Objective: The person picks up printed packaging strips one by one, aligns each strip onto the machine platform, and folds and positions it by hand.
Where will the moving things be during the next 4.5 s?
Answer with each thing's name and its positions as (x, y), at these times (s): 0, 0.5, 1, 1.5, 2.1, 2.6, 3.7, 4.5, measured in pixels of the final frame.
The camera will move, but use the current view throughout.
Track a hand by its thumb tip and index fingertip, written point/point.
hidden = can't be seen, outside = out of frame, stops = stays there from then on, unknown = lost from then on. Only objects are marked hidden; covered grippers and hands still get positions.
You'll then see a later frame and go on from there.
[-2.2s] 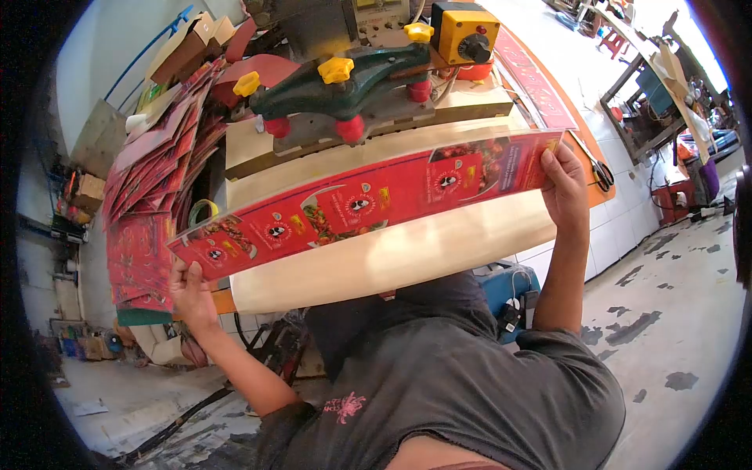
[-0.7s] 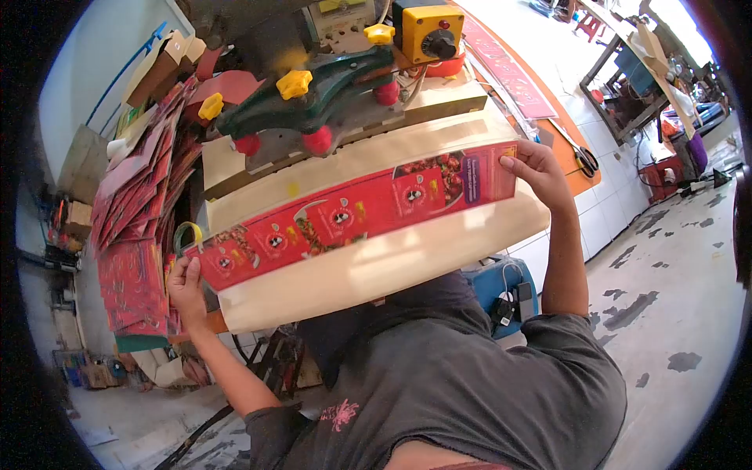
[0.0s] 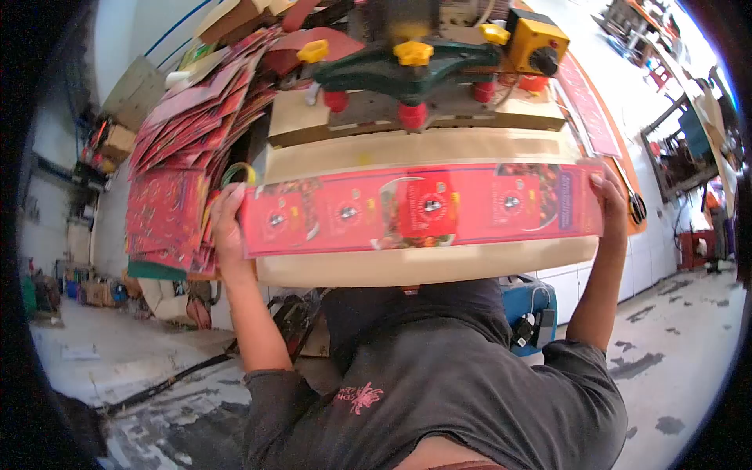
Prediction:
red printed packaging strip: (421, 208) (419, 193) (434, 193) (432, 191) (429, 156) (426, 158) (409, 160) (410, 159)
left hand: (238, 190)/(246, 188) (240, 181)/(248, 178) (250, 179)/(259, 180) (268, 195)/(262, 178) (281, 169)/(270, 178) (284, 169)/(274, 177) (279, 174)/(278, 165) (279, 172)/(279, 163)
right hand: (597, 179)/(581, 162) (589, 166)/(578, 161) (579, 160)/(563, 162) (560, 192)/(557, 174) (548, 155)/(546, 148) stops

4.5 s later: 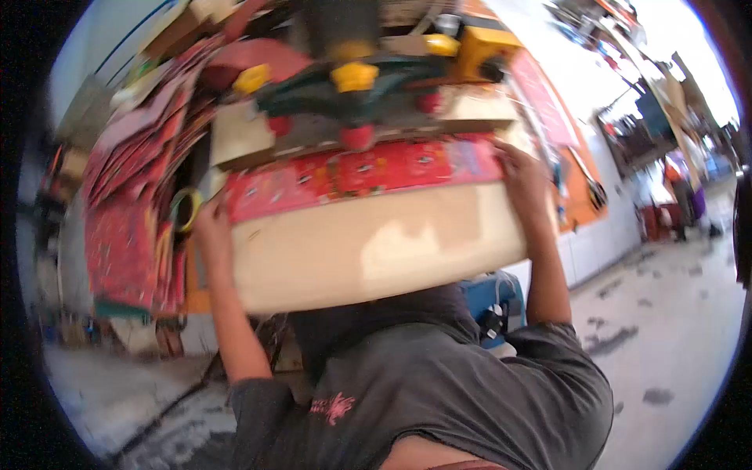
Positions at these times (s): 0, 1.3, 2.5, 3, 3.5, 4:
left hand: (225, 197)/(224, 186) (227, 195)/(225, 184) (229, 198)/(227, 189) (237, 224)/(230, 209) stops
right hand: (502, 153)/(498, 143) (502, 151)/(501, 146) (507, 153)/(503, 145) (511, 167)/(507, 159) stops

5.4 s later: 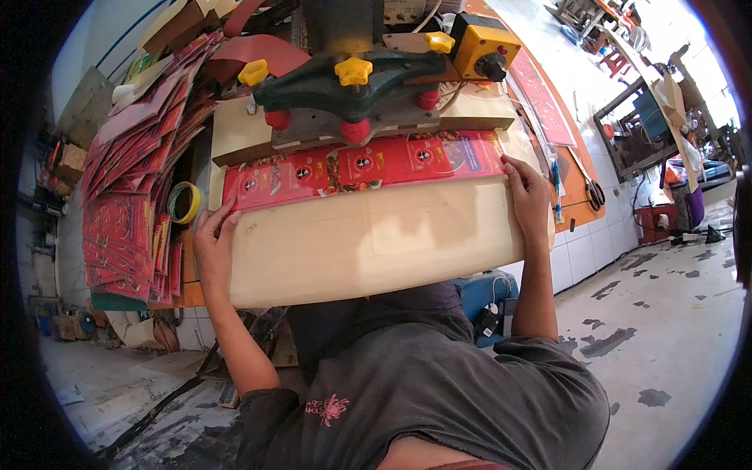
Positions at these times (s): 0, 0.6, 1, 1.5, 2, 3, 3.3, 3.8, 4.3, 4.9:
left hand: (237, 213)/(229, 205) (236, 215)/(229, 203) (233, 202)/(228, 191) (235, 184)/(230, 178) (235, 184)/(230, 174) (232, 185)/(227, 175) stops
right hand: (511, 167)/(508, 159) (511, 167)/(507, 159) (508, 163)/(503, 156) (496, 145)/(496, 140) (500, 145)/(497, 141) unknown

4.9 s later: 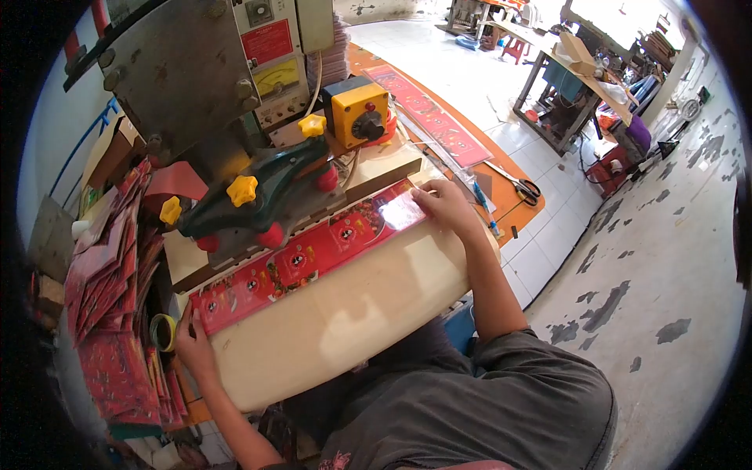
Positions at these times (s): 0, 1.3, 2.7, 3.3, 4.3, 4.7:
red printed packaging strip: (302, 257) (289, 347) (249, 380) (259, 369) (233, 380) (251, 392)
thin clear plastic edge trim: hidden hidden hidden hidden (168, 384) (335, 280)
left hand: (195, 312)/(189, 303) (176, 412)/(165, 398) (192, 396)/(193, 385) (201, 385)/(212, 381) (165, 409)/(157, 391) (141, 443)/(137, 427)
right hand: (416, 192)/(421, 199) (420, 270)/(407, 250) (151, 373)/(149, 365) (155, 360)/(152, 350) (158, 365)/(165, 364) (414, 209)/(406, 207)

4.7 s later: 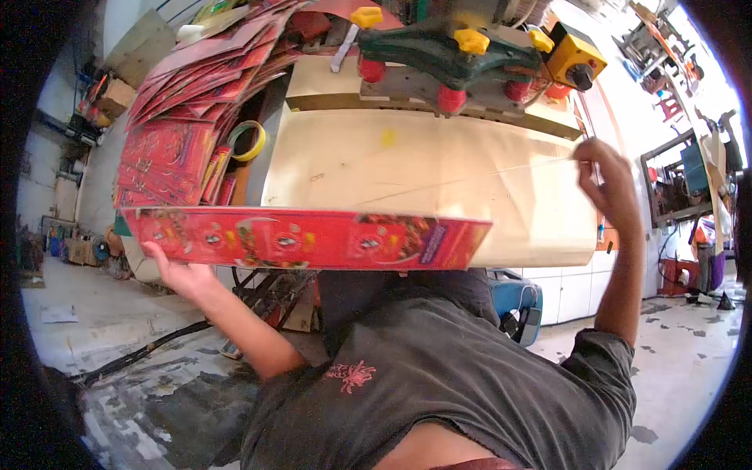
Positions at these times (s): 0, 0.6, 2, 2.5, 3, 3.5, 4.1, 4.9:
red printed packaging strip: (305, 239) (286, 223) (284, 209) (288, 228) (212, 174) (188, 65) (196, 59) (206, 42)
red printed packaging strip: (604, 120) (604, 120) (604, 120) (604, 120) (604, 120) (604, 120) (604, 120) (597, 106)
left hand: (147, 242)/(152, 224) (147, 246)/(150, 231) (155, 258)/(157, 243) (160, 243)/(167, 225) (210, 199)/(197, 180) (167, 65)/(152, 75) (210, 57)/(209, 55) (220, 156)/(208, 126)
right hand: (585, 165)/(581, 158) (588, 170)/(583, 164) (454, 316)/(438, 300) (468, 232)/(459, 224) (428, 224)/(411, 216) (439, 221)/(428, 220) (447, 224)/(434, 220) (624, 160)/(629, 169)

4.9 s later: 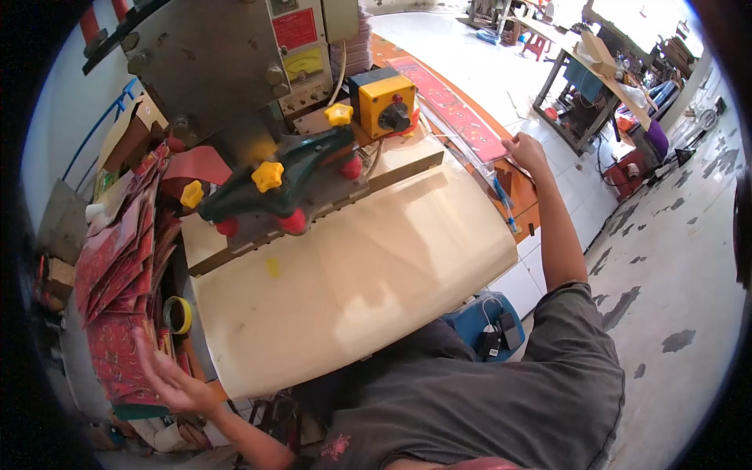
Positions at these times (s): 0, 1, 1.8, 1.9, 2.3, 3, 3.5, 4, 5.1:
red printed packaging strip: (452, 108) (449, 103) (458, 104) (460, 102) (462, 96) (537, 112) (445, 250) (324, 301) (317, 298)
left hand: (158, 357)/(138, 336) (249, 351)/(242, 337) (249, 351)/(245, 338) (249, 350)/(246, 337) (252, 348)/(248, 336) (272, 346)/(267, 329) (272, 406)/(291, 329) (194, 378)/(202, 372) (197, 379)/(197, 373)
right hand: (502, 139)/(513, 142) (480, 153)/(506, 141) (509, 122)/(514, 133) (520, 117)/(520, 124) (519, 118)/(516, 117) (603, 220)/(590, 208) (574, 236)/(564, 233) (472, 210)/(454, 213) (462, 200)/(447, 197)

